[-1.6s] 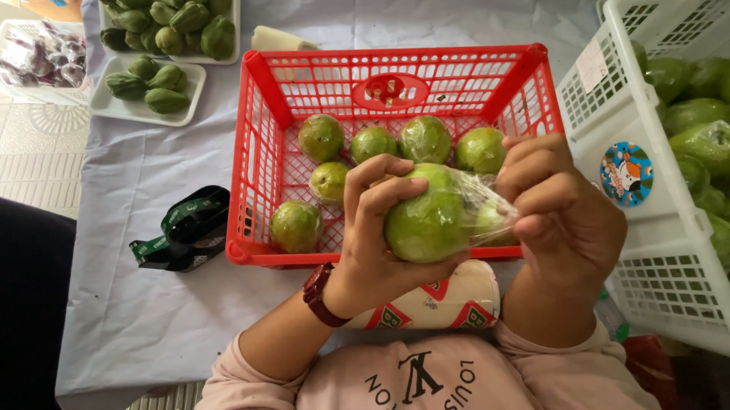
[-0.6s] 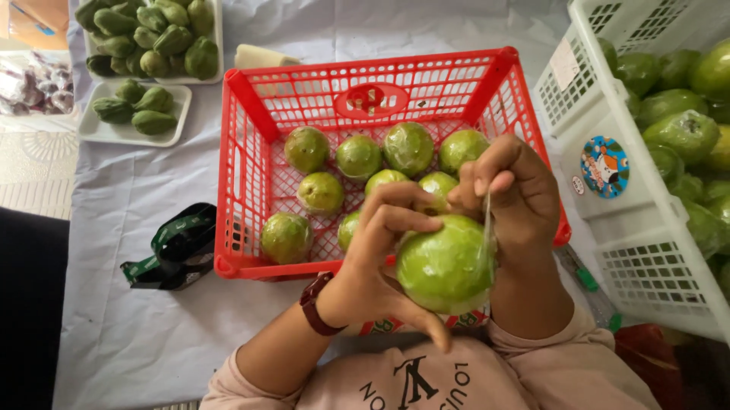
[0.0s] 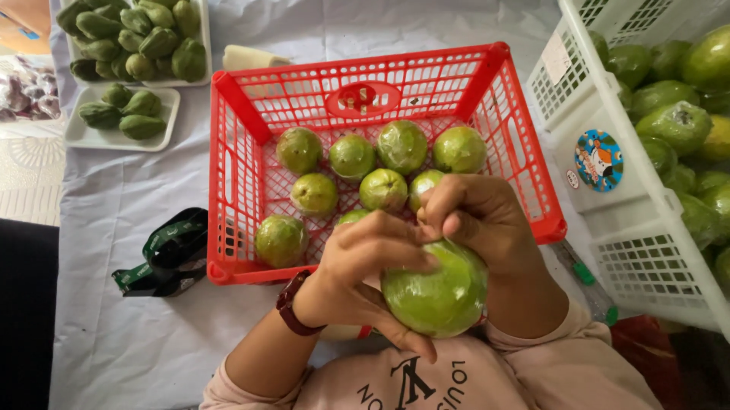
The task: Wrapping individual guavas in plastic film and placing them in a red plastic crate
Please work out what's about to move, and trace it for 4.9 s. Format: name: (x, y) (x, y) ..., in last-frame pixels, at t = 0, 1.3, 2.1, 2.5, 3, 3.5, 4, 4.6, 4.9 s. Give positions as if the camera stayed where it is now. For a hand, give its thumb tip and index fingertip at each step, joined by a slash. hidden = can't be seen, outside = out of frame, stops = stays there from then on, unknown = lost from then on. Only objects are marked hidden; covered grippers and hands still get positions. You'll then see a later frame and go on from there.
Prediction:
round green guava in plastic film: (435, 288) (405, 219) (406, 238) (390, 217) (385, 210) (368, 208) (364, 205) (396, 232) (405, 242)
left hand: (423, 363)/(422, 251) (439, 278)/(403, 180) (339, 213)/(381, 163) (387, 222)/(395, 168) (378, 213)/(385, 163) (367, 223)/(363, 158) (387, 237)/(341, 160) (433, 273)/(381, 223) (430, 268)/(420, 276)
right hand: (448, 221)/(436, 234) (414, 216)/(436, 158) (420, 291)/(402, 196) (438, 218)/(423, 190) (506, 162)/(512, 164) (464, 221)/(464, 166) (522, 203)/(519, 190) (531, 168)/(527, 177) (549, 177)/(522, 175)

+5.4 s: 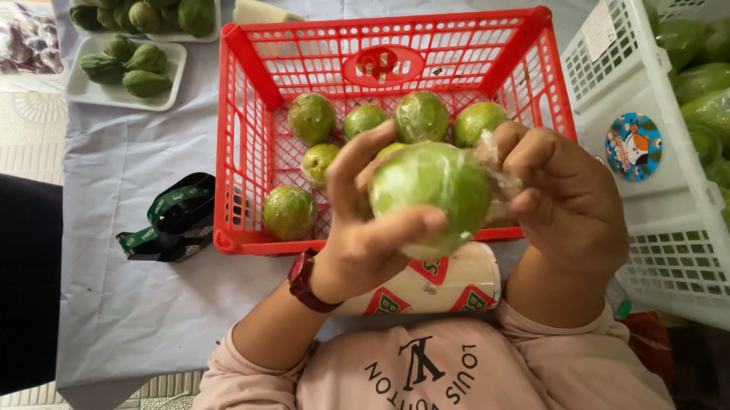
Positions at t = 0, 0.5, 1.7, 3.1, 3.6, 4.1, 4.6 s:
round green guava in plastic film: (429, 197) (417, 210) (421, 218) (425, 220) (426, 236) (439, 252) (461, 284)
left hand: (449, 223)/(440, 218) (448, 263)/(403, 200) (456, 258)/(429, 179) (460, 239)/(452, 198) (460, 261)/(460, 215) (462, 301)/(469, 232) (470, 347)/(466, 246)
right hand: (516, 202)/(511, 195) (553, 220)/(555, 199) (544, 184)/(556, 171) (527, 201)/(526, 197) (559, 209)/(573, 202) (582, 215)/(618, 185) (532, 194)/(571, 204)

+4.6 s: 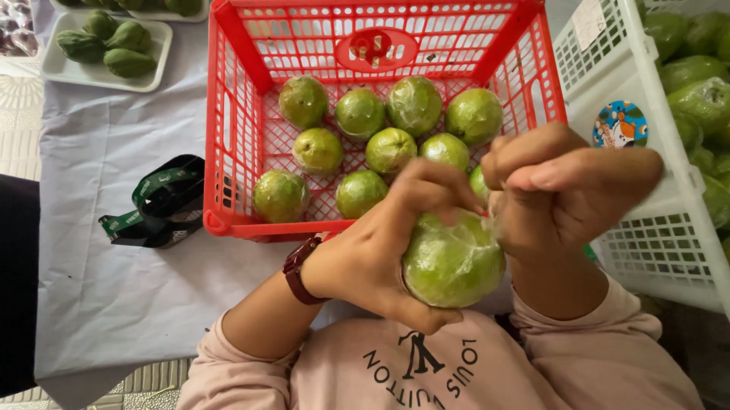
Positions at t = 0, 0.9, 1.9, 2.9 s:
round green guava in plastic film: (452, 257) (405, 184) (411, 186) (431, 214)
left hand: (460, 322)/(457, 221) (426, 219)/(414, 138) (439, 245)/(408, 141) (440, 276)/(408, 190)
right hand: (523, 165)/(560, 174) (488, 126)/(531, 100) (446, 131)/(480, 108) (451, 67)/(404, 74)

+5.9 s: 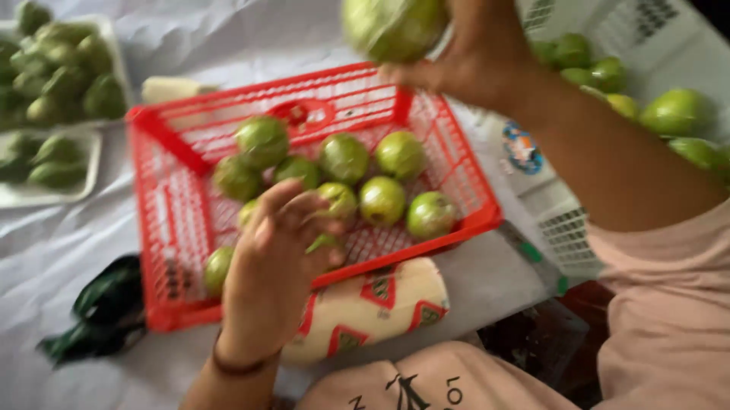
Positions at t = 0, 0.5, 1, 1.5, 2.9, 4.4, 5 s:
large green guava in plastic film: (395, 20) (299, 213) (305, 206) (298, 224) (309, 241) (322, 213) (324, 213)
left hand: (264, 229)/(294, 190) (263, 218)/(297, 181) (271, 204)/(314, 182) (299, 253)/(278, 174) (348, 283)/(286, 236) (351, 254)/(278, 181) (366, 249)/(286, 197)
right hand: (369, 98)/(389, 15) (341, 239)/(328, 152) (363, 199)/(362, 200) (379, 235)/(380, 201) (443, 175)/(439, 170) (402, 177)/(405, 164) (387, 174)/(406, 177)

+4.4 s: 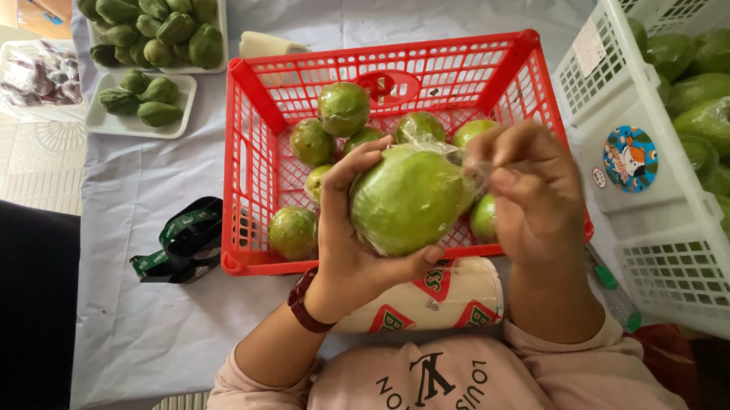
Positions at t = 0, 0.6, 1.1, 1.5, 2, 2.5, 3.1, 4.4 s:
large green guava in plastic film: (409, 199) (413, 200) (406, 200) (415, 206) (430, 218) (435, 219) (411, 209) (409, 211)
left hand: (437, 249)/(376, 160) (448, 245)/(382, 178) (445, 246)/(378, 179) (443, 261)/(389, 169) (460, 266)/(419, 195) (458, 266)/(429, 205) (441, 265)/(386, 180) (441, 265)/(381, 185)
right hand: (502, 176)/(507, 162) (488, 171)/(512, 179) (484, 180)/(515, 148) (503, 175)/(518, 144) (501, 193)/(541, 148) (537, 154)/(585, 140) (495, 186)/(522, 152) (497, 197)/(488, 189)

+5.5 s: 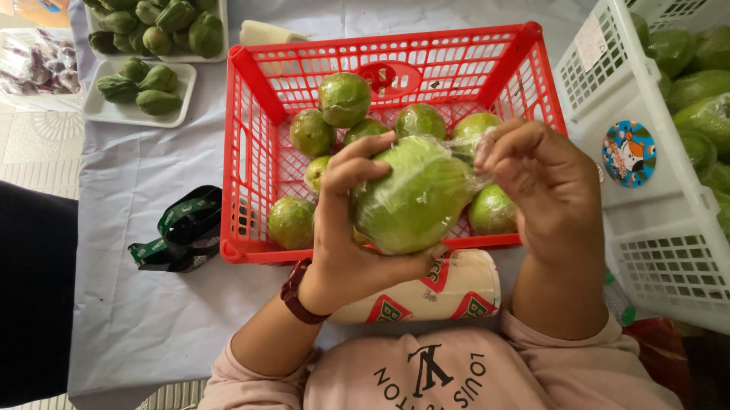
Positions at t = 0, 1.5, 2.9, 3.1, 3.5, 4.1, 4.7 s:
large green guava in plastic film: (412, 195) (406, 198) (464, 263) (458, 262) (413, 201) (406, 227) (404, 227)
left hand: (441, 246)/(381, 171) (421, 248)/(374, 158) (447, 342)/(449, 247) (405, 335)/(429, 227) (373, 185)/(401, 143) (420, 235)/(419, 175) (437, 268)/(390, 159)
right hand: (505, 162)/(495, 162) (522, 150)/(509, 155) (556, 121)/(524, 135) (559, 103)/(520, 123) (510, 163)/(505, 153) (441, 203)/(440, 188) (403, 185)/(400, 109)

